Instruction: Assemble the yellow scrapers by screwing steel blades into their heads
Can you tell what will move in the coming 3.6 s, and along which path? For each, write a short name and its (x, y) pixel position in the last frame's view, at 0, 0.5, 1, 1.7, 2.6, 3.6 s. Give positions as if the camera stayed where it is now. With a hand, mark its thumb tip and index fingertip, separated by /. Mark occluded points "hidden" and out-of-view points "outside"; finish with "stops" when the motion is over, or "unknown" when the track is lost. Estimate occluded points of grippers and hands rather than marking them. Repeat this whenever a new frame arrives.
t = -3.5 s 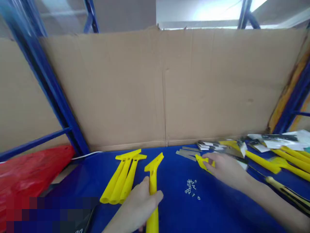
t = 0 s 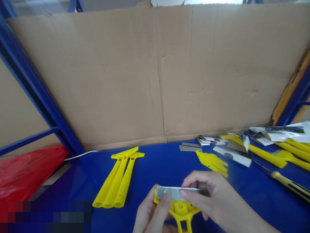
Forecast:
yellow scraper handle: hidden hidden (188, 218) (182, 220) (184, 224) (182, 200)
steel blade: (178, 193) (182, 192) (182, 186) (176, 190) (181, 193) (174, 168)
right hand: (178, 192)/(181, 193) (182, 187)/(180, 191) (185, 188)/(180, 186) (184, 185)/(180, 177) (208, 160)/(209, 159) (206, 158)/(202, 160)

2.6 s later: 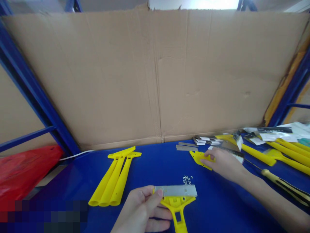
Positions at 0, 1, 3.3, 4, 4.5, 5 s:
yellow scraper handle: (179, 219) (177, 197) (184, 196) (171, 204) (176, 209) (177, 210)
steel blade: (176, 191) (170, 167) (175, 161) (166, 174) (174, 184) (172, 185)
yellow cover plate: hidden hidden hidden (197, 158) (196, 160) (185, 180)
left hand: (168, 185)/(168, 193) (160, 167)/(159, 168) (161, 164)/(160, 165) (154, 173)/(153, 176) (164, 178)/(166, 184) (167, 178)/(168, 186)
right hand: (203, 159)/(205, 158) (201, 158)/(198, 159) (148, 228)/(144, 207) (196, 158)/(197, 158) (198, 158)/(192, 158) (184, 179)/(182, 183)

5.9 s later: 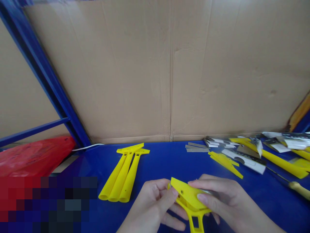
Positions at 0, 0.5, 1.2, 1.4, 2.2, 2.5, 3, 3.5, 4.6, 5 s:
yellow scraper handle: (196, 223) (199, 223) (197, 228) (199, 229) (198, 228) (197, 229) (199, 229) (199, 231) (206, 232) (202, 232)
steel blade: (176, 190) (178, 192) hidden hidden hidden (187, 185) (191, 189) (198, 195) (196, 193) (194, 194)
yellow cover plate: (191, 194) (192, 194) (197, 197) (199, 197) (196, 199) (197, 201) (198, 202) (197, 203) (197, 204) (195, 206)
left hand: (183, 185)/(187, 193) (179, 184)/(184, 183) (178, 183)/(183, 182) (179, 182)/(183, 182) (188, 202)/(181, 189) (189, 202)/(177, 188) (190, 204)/(181, 183) (190, 206)/(184, 183) (182, 195)/(186, 188) (187, 199)/(187, 192)
right hand: (195, 195)/(184, 188) (194, 192)/(183, 188) (198, 196)/(186, 193) (200, 196)/(189, 193) (201, 222)/(186, 193) (199, 224)/(185, 195) (203, 211)/(188, 196) (204, 213)/(190, 186) (195, 203)/(188, 190) (192, 208)/(184, 197)

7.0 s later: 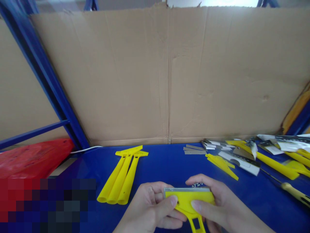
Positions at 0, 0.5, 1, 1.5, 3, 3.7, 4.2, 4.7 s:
yellow scraper handle: (196, 224) (195, 221) (198, 220) (193, 221) (196, 226) (182, 212) (188, 221) (191, 224)
steel blade: (187, 190) (186, 191) (189, 189) (187, 190) (188, 192) (174, 177) (181, 187) (183, 189)
yellow cover plate: (189, 200) (189, 201) (191, 200) (188, 201) (189, 202) (176, 188) (183, 197) (185, 199)
left hand: (184, 197)/(180, 195) (182, 197)/(177, 192) (183, 196)/(177, 192) (179, 192)/(171, 192) (178, 188)/(173, 197) (164, 179)/(162, 185) (171, 188)/(165, 192) (173, 188)/(167, 192)
right hand: (188, 198)/(185, 187) (189, 201)/(186, 194) (191, 202)/(190, 195) (195, 195)/(186, 193) (196, 199)/(186, 199) (204, 173)/(203, 175) (203, 191)/(200, 194) (202, 180)/(201, 185)

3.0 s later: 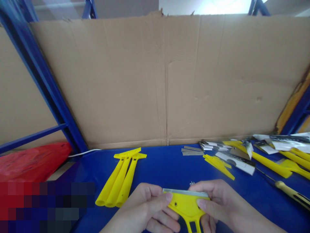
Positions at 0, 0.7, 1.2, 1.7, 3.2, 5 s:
yellow scraper handle: (193, 226) (180, 212) (185, 221) (188, 224) (194, 231) (194, 230)
steel blade: (186, 192) (172, 179) (179, 188) (181, 190) (175, 198) (189, 206)
yellow cover plate: (186, 203) (174, 189) (180, 198) (182, 200) (191, 208) (190, 219)
small screw: hidden hidden hidden (200, 182) hidden (181, 218)
left hand: (175, 188)/(171, 198) (162, 180)/(160, 186) (169, 189)/(163, 193) (171, 189)/(165, 194) (182, 197)/(176, 208) unknown
right hand: (192, 199)/(184, 199) (201, 174)/(200, 175) (201, 191)/(198, 194) (200, 181)/(199, 185) (179, 209)/(177, 213) (180, 209)/(181, 213)

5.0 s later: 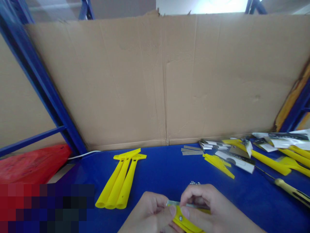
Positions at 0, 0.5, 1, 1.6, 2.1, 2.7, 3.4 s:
yellow scraper handle: (194, 230) (192, 227) (193, 228) (192, 228) (192, 221) (193, 220) (202, 202)
steel blade: (189, 206) (186, 196) (186, 196) (185, 194) (189, 188) (189, 185) (201, 171)
yellow cover plate: (190, 219) (187, 207) (188, 206) (187, 205) (189, 197) (190, 194) (200, 177)
small screw: (181, 219) (176, 209) (176, 208) (174, 206) (176, 197) (175, 193) hidden
right hand: (179, 209)/(181, 214) (188, 208)/(180, 192) (190, 208)/(181, 190) (186, 206)/(179, 189) (185, 199)/(180, 182) (186, 194)/(181, 180) (198, 176)/(193, 166)

